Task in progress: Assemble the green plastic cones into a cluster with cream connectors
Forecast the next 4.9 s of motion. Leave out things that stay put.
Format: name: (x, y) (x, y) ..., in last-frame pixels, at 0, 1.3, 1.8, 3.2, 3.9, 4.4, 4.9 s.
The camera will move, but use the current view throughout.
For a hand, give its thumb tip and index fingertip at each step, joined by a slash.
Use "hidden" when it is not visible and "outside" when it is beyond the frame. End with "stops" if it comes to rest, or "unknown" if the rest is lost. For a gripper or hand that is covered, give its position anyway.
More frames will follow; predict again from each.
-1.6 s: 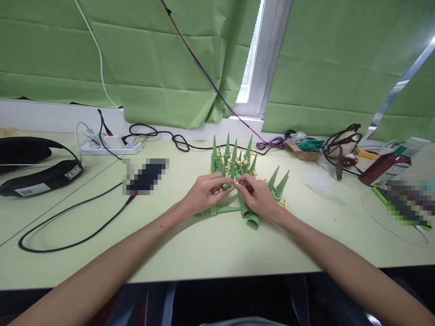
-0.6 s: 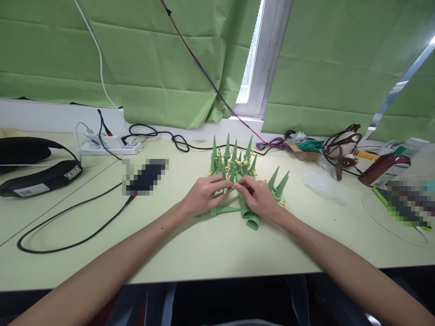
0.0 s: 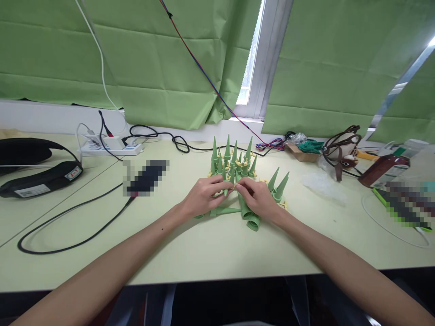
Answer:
left hand: (229, 190)/(234, 189) (232, 193)/(233, 192) (232, 193)/(234, 190) (232, 195)/(229, 200) stops

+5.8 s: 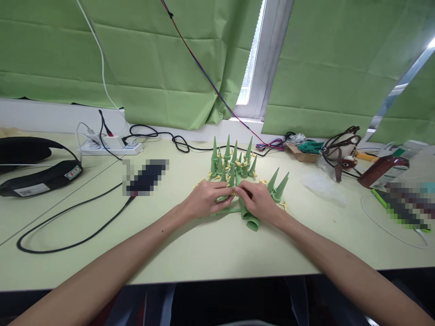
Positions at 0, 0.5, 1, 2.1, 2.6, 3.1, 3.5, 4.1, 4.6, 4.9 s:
left hand: (233, 196)/(231, 198) (233, 197)/(230, 201) (231, 195)/(227, 198) (233, 197)/(229, 200) (233, 197)/(229, 202) (233, 197)/(229, 202) (232, 197)/(228, 202) (233, 199)/(226, 205) stops

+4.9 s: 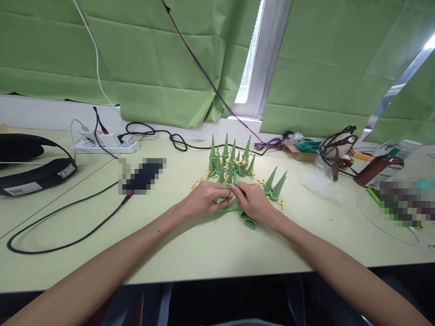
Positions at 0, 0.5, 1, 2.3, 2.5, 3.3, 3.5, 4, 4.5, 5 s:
left hand: (231, 197)/(224, 205) (231, 198)/(224, 204) (232, 196)/(231, 198) (231, 182)/(232, 186) (231, 179)/(221, 194) (232, 181)/(220, 195) (231, 181)/(220, 195) (230, 178)/(217, 194) (229, 178)/(217, 194) (229, 180)/(214, 192)
right hand: (231, 186)/(243, 197) (231, 186)/(242, 198) (234, 183)/(244, 197) (230, 194)/(241, 200) (230, 193)/(237, 200) (227, 195)/(233, 204) (226, 196)/(233, 204) (228, 195)/(239, 204) (226, 197)/(238, 204) (242, 177)/(238, 189)

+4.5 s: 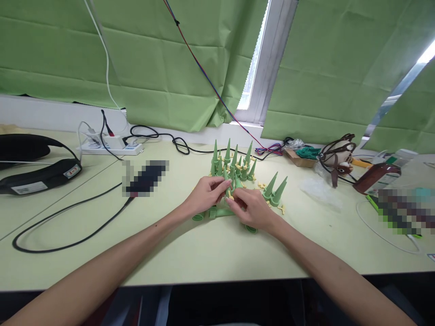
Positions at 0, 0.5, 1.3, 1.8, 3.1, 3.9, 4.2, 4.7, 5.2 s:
green plastic cone: (228, 187) (227, 188) (227, 188) (216, 171) (213, 172) stops
cream plastic connector: (229, 195) (233, 196) hidden hidden (215, 184) hidden hidden hidden hidden
left hand: (232, 182)/(220, 197) (232, 184)/(217, 195) (233, 193)/(234, 193) (213, 173)/(213, 179) (213, 186)/(209, 192) (207, 183)/(204, 189) (207, 181)/(205, 188) (206, 178)/(204, 184) (204, 170)/(201, 179)
right hand: (229, 201)/(241, 208) (245, 181)/(241, 193) (233, 184)/(233, 189) (231, 177)/(235, 188) (212, 157)/(218, 167) (212, 160)/(214, 167) (212, 163)/(215, 168) (218, 164)/(216, 168) (213, 169)/(214, 173)

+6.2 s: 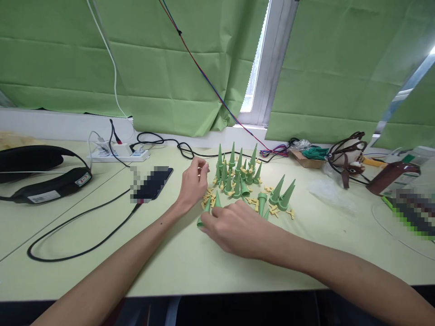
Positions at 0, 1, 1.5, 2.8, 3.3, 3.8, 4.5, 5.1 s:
green plastic cone: hidden (227, 218) (220, 213) (224, 196) (227, 183) (208, 169) (195, 166) (199, 169)
left hand: (209, 165)/(208, 169) (222, 177)/(213, 194) (213, 175)/(210, 190) (235, 200)/(237, 193) (228, 187)/(225, 186) (214, 172)/(207, 181) (201, 163)/(197, 178) (204, 166)/(198, 181)
right hand: (207, 230)/(216, 230) (229, 223)/(232, 220) (227, 222)/(229, 220) (241, 194)/(239, 189) (240, 192)/(243, 172) (229, 207)/(231, 209) (222, 193)/(219, 199) (206, 189)/(203, 192)

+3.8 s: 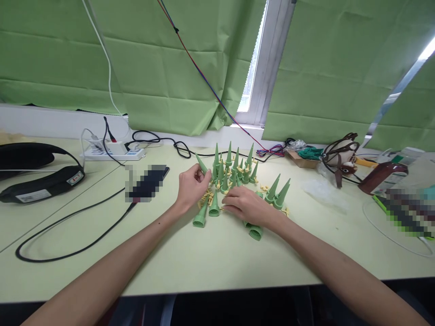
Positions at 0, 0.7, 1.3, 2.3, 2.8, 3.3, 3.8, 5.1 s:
green plastic cone: (204, 168) (191, 165) (195, 168) (194, 170) (212, 176) (225, 185) (225, 189) (226, 191)
cream plastic connector: hidden hidden hidden hidden (231, 183) (238, 180) (240, 182) (238, 184)
left hand: (210, 172)/(203, 181) (197, 162)/(192, 177) (200, 166)/(194, 180) (199, 169)/(202, 174) (218, 174)/(212, 187) (232, 187)/(217, 197) (233, 192)/(219, 201) (234, 194)/(235, 188)
right hand: (225, 207)/(226, 208) (218, 192)/(215, 198) (202, 188)/(199, 191) (204, 187)/(201, 191) (235, 189)/(228, 189) (243, 183)/(235, 182) (244, 183)/(238, 186) (245, 184)/(240, 182)

